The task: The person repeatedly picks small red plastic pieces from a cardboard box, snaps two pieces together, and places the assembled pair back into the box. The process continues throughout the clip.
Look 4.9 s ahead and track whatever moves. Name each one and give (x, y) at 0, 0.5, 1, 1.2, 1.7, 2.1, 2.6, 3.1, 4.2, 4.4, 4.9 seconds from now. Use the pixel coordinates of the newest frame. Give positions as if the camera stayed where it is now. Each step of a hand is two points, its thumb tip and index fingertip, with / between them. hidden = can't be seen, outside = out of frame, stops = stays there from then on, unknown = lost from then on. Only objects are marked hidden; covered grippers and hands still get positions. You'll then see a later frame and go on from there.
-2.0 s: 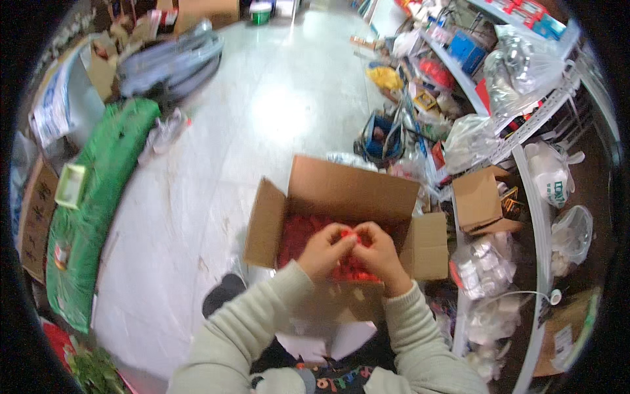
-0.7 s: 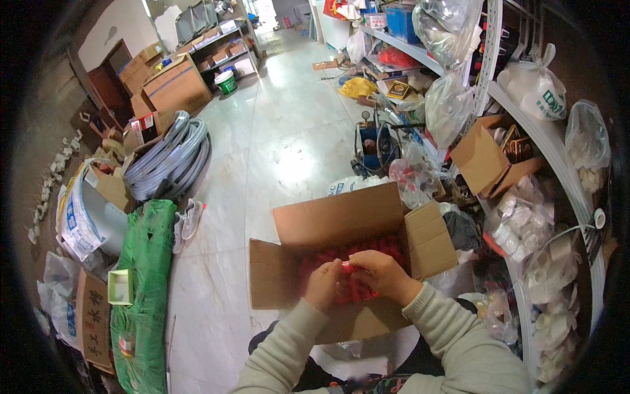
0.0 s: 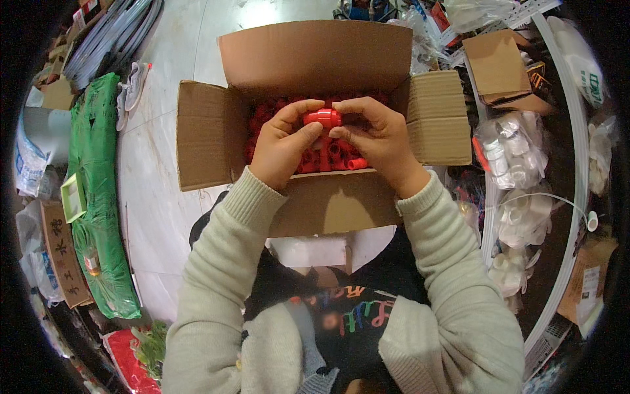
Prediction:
red plastic sleeve fitting: hidden hidden hidden hidden hidden hidden hidden hidden (324, 100) (327, 116) (331, 122)
left hand: (319, 121)/(320, 105) (318, 119)/(322, 112) (318, 119)/(322, 106) (316, 119)/(322, 105) (313, 118)/(319, 104) (322, 120)/(327, 111) (383, 223)/(375, 211) (377, 239)/(363, 226) (334, 126)/(336, 120) (319, 109)/(327, 107) (326, 115)/(329, 115)
right hand: (334, 132)/(340, 111) (333, 127)/(340, 119) (354, 107)/(342, 112) (359, 113)/(345, 104) (348, 115)/(341, 104) (332, 134)/(335, 112) (335, 128)/(340, 111) (288, 157)/(289, 150) (325, 109)/(322, 87) (331, 133)/(323, 108) (352, 136)/(350, 112)

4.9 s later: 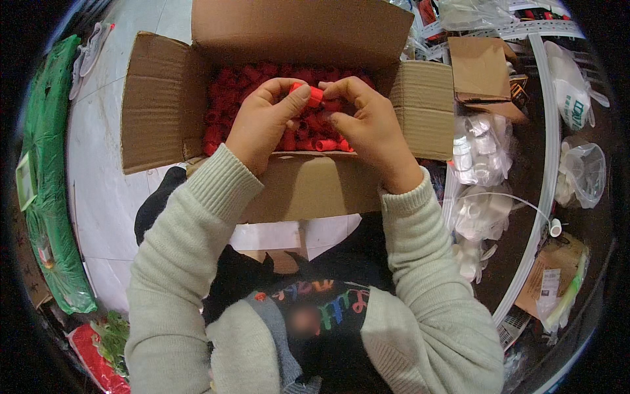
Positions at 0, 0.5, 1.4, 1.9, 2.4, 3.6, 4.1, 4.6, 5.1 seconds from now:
red plastic sleeve fitting: (307, 96) (306, 97) (302, 87) (301, 88) (301, 85) (310, 84) (327, 93) hidden hidden
red threaded plastic insert: (333, 103) (328, 102) (318, 89) (322, 88) (321, 82) (327, 83) (345, 95) hidden hidden
left hand: (304, 87)/(305, 88) (308, 89)/(309, 92) (294, 77)/(302, 83) (302, 89)/(302, 75) (296, 82)/(303, 75) (290, 76)/(309, 74) (327, 110)/(320, 84) (359, 214)/(347, 202) (349, 217)/(337, 205)
right hand: (328, 115)/(330, 87) (322, 112)/(329, 85) (318, 104)/(321, 76) (322, 92)/(325, 84) (356, 109)/(324, 104) (345, 80)/(333, 79) (335, 108)/(336, 87) (283, 126)/(275, 110) (250, 121)/(250, 122)

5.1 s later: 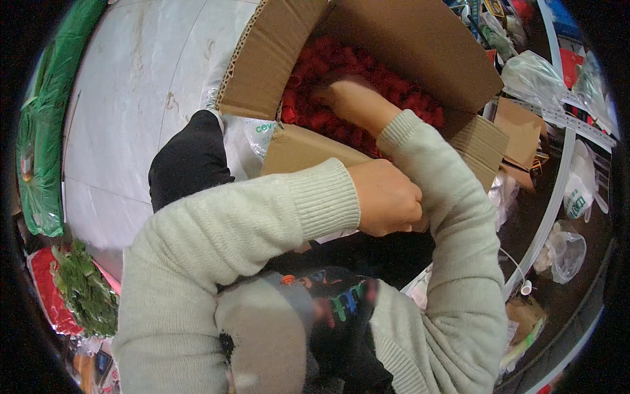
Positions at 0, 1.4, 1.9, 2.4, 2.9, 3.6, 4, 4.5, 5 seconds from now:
red plastic sleeve fitting: hidden hidden hidden hidden (429, 90) (405, 108) (416, 108) stops
red threaded plastic insert: hidden hidden hidden hidden (446, 104) (420, 113) (445, 121) (440, 120) (437, 119)
left hand: (404, 228)/(395, 214) (425, 219)/(420, 209) (424, 219)/(418, 207) (421, 221)/(416, 210) (431, 118)/(444, 71) (403, 116)/(422, 98) (422, 120)/(422, 98) (423, 106)/(422, 101) (421, 103)/(418, 101)
right hand: (322, 98)/(318, 98) (338, 99)/(330, 94) (341, 85)/(334, 77) (296, 106)/(291, 86) (447, 103)/(423, 83) (416, 121)/(422, 99) (450, 128)/(441, 106) (437, 132)/(449, 111) (434, 128)/(445, 110)

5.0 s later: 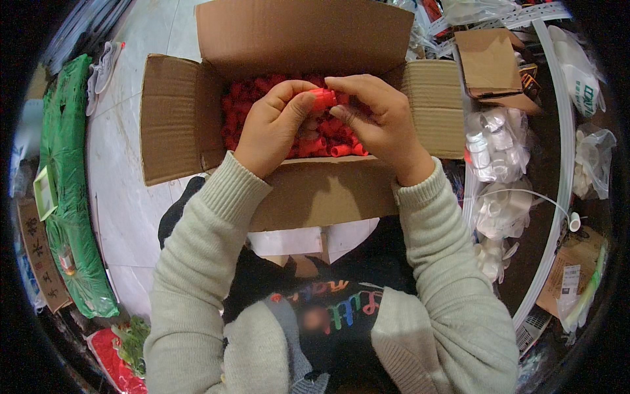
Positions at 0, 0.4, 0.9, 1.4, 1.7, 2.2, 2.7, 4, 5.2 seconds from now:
red plastic sleeve fitting: (317, 99) (302, 92) (305, 95) (309, 98) (335, 99) hidden hidden hidden hidden
red threaded plastic insert: (332, 98) (323, 90) (328, 96) (328, 96) (349, 94) hidden hidden hidden hidden
red plastic sleeve fitting: hidden hidden hidden hidden hidden hidden hidden (290, 91) (318, 106)
left hand: (310, 94)/(317, 92) (309, 96)/(309, 79) (308, 94)/(311, 79) (314, 93)/(319, 83) (341, 129)/(323, 96) (364, 181)/(361, 168) (357, 188)/(352, 176) (303, 96)/(289, 84) (321, 118)/(322, 93)
right hand: (336, 108)/(334, 84) (329, 138)/(319, 125) (355, 100)/(331, 86) (339, 106)/(333, 79) (344, 104)/(347, 85) (260, 122)/(258, 116) (240, 117)/(234, 107) (346, 87)/(331, 82) (325, 120)/(330, 93)

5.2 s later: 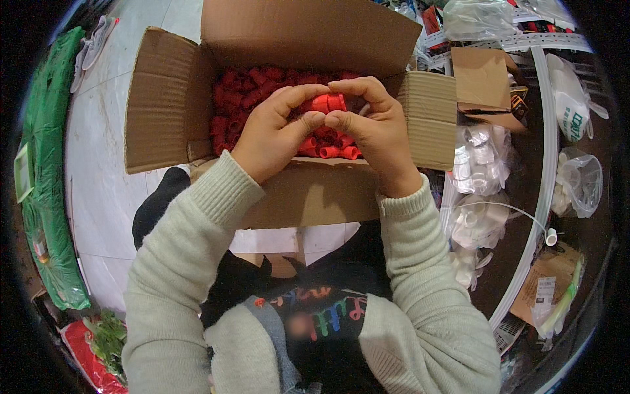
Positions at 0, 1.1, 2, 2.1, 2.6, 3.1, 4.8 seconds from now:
red plastic sleeve fitting: (317, 104) (317, 110) (311, 98) (296, 79) (286, 77) (291, 86) (303, 100)
left hand: (319, 117)/(322, 92) (321, 113)/(326, 102) (316, 103)/(320, 84) (302, 85)/(305, 69) (293, 78)/(296, 68) (299, 88)/(302, 77) (313, 110)/(315, 87)
right hand: (325, 119)/(332, 92) (342, 118)/(333, 90) (365, 105)/(342, 95) (360, 90)/(351, 84) (333, 139)/(327, 132) (335, 98)/(330, 77) (325, 105)/(325, 104)

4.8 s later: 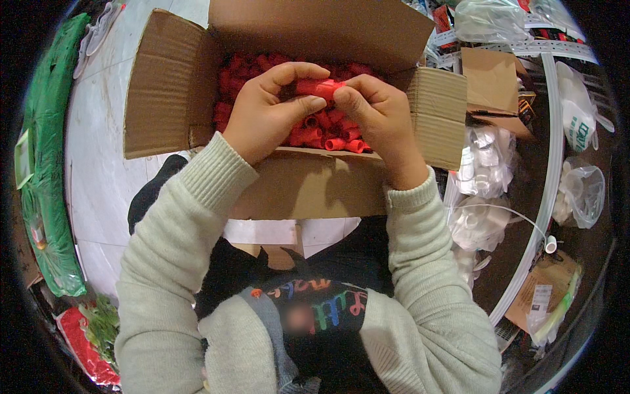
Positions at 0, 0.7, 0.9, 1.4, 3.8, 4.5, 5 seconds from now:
left hand: (322, 100)/(324, 76) (322, 90)/(326, 72) (321, 91)/(325, 73) (320, 90)/(324, 72) (348, 181)/(341, 162) (325, 190)/(313, 185) (330, 187)/(315, 179)
right hand: (334, 96)/(334, 95) (375, 85)/(343, 77) (361, 81)/(343, 73) (357, 107)/(342, 77) unknown

